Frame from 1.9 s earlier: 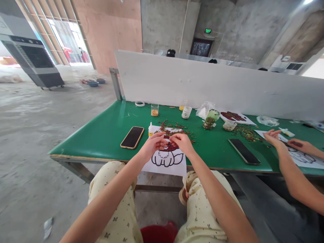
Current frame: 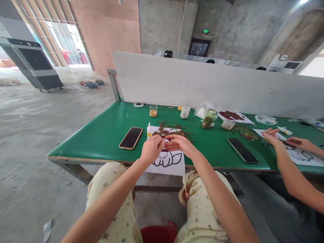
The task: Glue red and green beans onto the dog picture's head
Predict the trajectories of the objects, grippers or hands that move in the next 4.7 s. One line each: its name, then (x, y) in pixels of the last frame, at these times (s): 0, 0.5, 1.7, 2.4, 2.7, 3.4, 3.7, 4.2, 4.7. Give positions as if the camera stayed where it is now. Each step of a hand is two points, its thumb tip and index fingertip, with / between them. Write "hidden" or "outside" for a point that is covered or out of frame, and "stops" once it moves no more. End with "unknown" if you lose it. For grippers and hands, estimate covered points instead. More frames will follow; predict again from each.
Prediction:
left hand: (164, 140)/(164, 146) (166, 141)/(163, 146) (165, 141)/(167, 141) (164, 143)/(169, 138) (164, 144)/(167, 142) (162, 142)/(167, 138) (163, 144)/(167, 140) (163, 144)/(167, 141) (162, 143)/(165, 138)
right hand: (171, 140)/(166, 138) (169, 141)/(168, 138) (171, 138)/(167, 134) (169, 134)/(162, 136) (168, 133)/(160, 136) (168, 133)/(159, 141) (173, 133)/(164, 140) (172, 135)/(165, 141) (166, 136)/(161, 140)

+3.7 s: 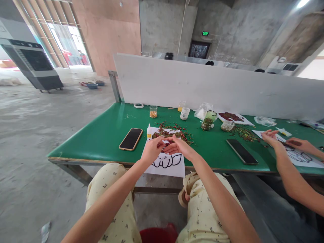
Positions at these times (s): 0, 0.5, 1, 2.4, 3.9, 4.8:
left hand: (163, 145)/(167, 141) (163, 145)/(166, 142) (162, 144)/(165, 139) (162, 142)/(160, 132) (168, 145)/(169, 144) (168, 145)/(169, 145)
right hand: (173, 134)/(164, 141) (172, 136)/(165, 142) (166, 137)/(161, 141) (162, 144)/(161, 141) (169, 142)/(169, 144) (168, 144)/(167, 144)

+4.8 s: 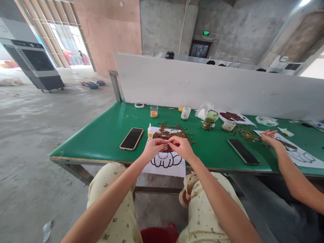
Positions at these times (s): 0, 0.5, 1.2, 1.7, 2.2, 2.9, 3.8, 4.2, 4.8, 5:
right hand: (169, 143)/(168, 144) (169, 145)/(168, 145) (177, 138)/(176, 140) (171, 142)/(170, 141) (169, 145)/(169, 146) (169, 145)/(168, 144) (172, 141)/(171, 143) (168, 144)/(167, 145) (167, 146)/(166, 148) (167, 144)/(164, 145)

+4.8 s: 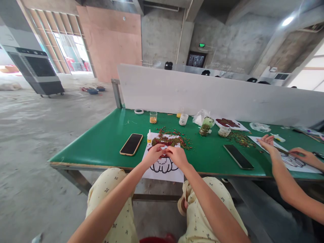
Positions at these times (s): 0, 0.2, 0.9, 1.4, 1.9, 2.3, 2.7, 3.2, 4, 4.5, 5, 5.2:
left hand: (167, 150)/(167, 149) (166, 149)/(166, 148) (167, 148)/(166, 151) (163, 145)/(162, 150) (167, 152)/(165, 156) (167, 151)/(165, 155) (165, 150)/(166, 150) (164, 148)/(161, 147) (163, 144)/(160, 143) stops
right hand: (167, 151)/(165, 153) (166, 149)/(163, 150) (167, 148)/(163, 144) (168, 147)/(163, 145) (168, 148)/(164, 147) (168, 148)/(164, 147) (167, 149)/(163, 147) (166, 151)/(161, 148) (167, 150)/(163, 145) stops

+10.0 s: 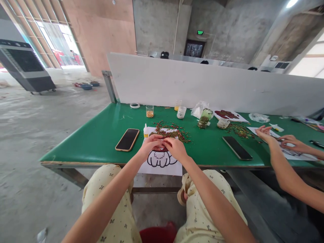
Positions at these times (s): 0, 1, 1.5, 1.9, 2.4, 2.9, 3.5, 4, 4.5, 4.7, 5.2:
right hand: (163, 143)/(161, 142) (164, 143)/(163, 143) (162, 141)/(160, 141) (161, 141)/(158, 142) (163, 142)/(161, 141) (168, 141)/(166, 140) (165, 142)/(163, 141) (164, 141)/(162, 140) (168, 138)/(165, 137) (167, 139)/(164, 137) (165, 143)/(160, 143)

